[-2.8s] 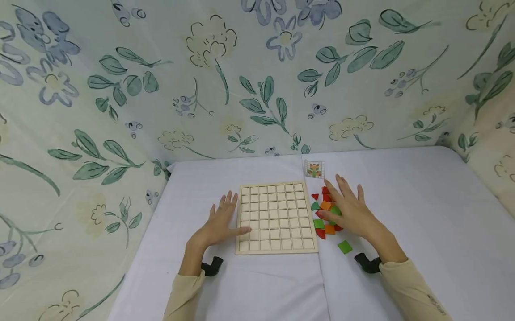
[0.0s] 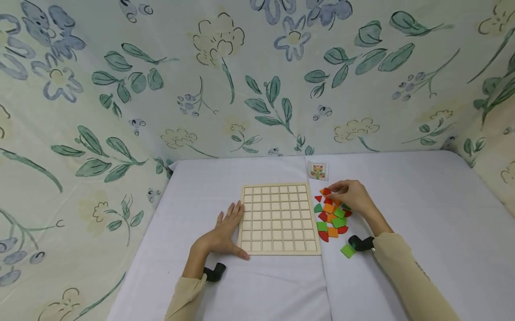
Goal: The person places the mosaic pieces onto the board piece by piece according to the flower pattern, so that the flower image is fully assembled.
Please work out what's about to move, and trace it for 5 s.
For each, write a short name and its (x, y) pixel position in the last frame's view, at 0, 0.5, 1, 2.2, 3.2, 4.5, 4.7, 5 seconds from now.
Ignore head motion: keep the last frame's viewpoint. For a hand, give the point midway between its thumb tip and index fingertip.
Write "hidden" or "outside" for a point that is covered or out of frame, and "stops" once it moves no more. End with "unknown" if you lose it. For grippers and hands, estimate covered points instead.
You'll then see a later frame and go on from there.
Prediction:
red quarter-circle tile: (327, 191) (325, 191) (325, 190) (302, 190) (286, 196) stops
right hand: (333, 193) (329, 193) (329, 193) (307, 191) (291, 198) (294, 193) (304, 186) (317, 186)

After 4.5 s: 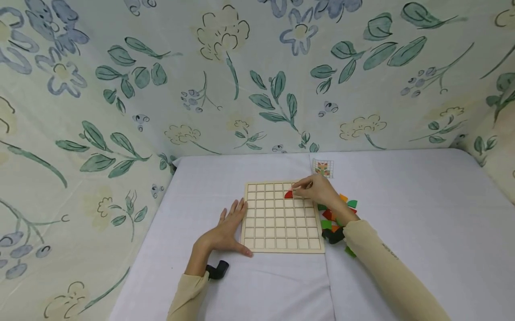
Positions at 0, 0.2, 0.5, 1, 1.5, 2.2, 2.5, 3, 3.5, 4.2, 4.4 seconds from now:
red triangle tile: (323, 197) (323, 197) (323, 197) (323, 197) (323, 197) (325, 194) (325, 191) (322, 190) (322, 191) (313, 190) (307, 191)
right hand: (298, 191) (308, 184) (322, 184) (329, 194) (330, 198) (329, 197) (328, 194) (328, 193) (327, 192) (320, 190) (314, 190)

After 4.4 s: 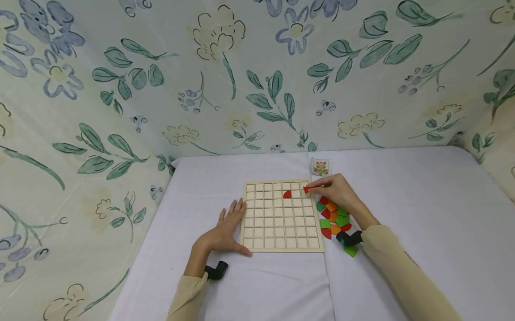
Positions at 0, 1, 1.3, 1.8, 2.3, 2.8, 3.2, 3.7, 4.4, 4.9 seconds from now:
red triangle tile: (306, 190) (277, 195) (272, 200) (273, 198) (273, 199) (273, 199) (273, 198) (275, 195) stops
right hand: (312, 189) (283, 194) (281, 195) (277, 201) (278, 202) (278, 202) (278, 202) (279, 199) (281, 195) (281, 194)

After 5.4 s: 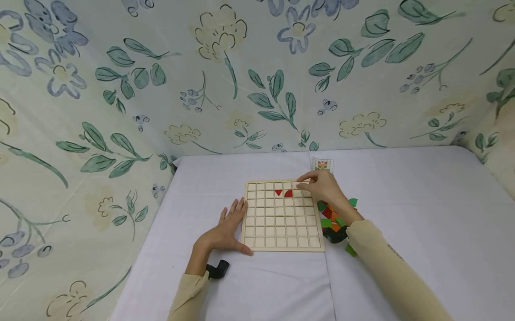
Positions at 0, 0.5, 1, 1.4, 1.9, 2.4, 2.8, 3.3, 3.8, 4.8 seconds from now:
red quarter-circle tile: (325, 200) (325, 200) (325, 200) (323, 199) (321, 198) (321, 199) (322, 199) (322, 199) (318, 200) (279, 193)
right hand: (302, 185) (327, 195) (332, 202) (331, 202) (326, 199) (326, 200) (326, 200) (326, 200) (321, 201) (283, 196)

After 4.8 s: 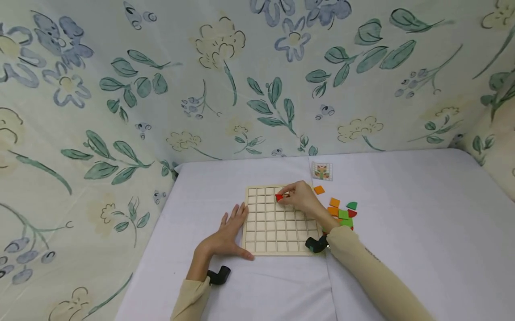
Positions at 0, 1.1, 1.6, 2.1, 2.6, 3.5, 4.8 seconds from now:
red quarter-circle tile: (279, 197) (269, 199) stops
right hand: (283, 200) (273, 200) (271, 201) (284, 199) (325, 198) (324, 192) (328, 199)

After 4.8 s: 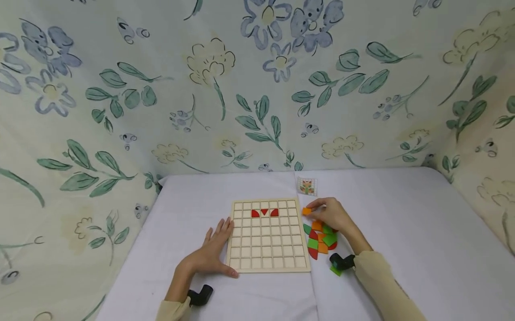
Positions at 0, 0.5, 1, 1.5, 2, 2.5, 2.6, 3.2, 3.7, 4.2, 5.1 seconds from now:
orange square tile: (307, 211) (297, 216) (281, 224) (278, 224) stops
right hand: (313, 213) (301, 218) (285, 226) (283, 225) (283, 223) (282, 222) (281, 223) (289, 220) (321, 216) (328, 219) (326, 216)

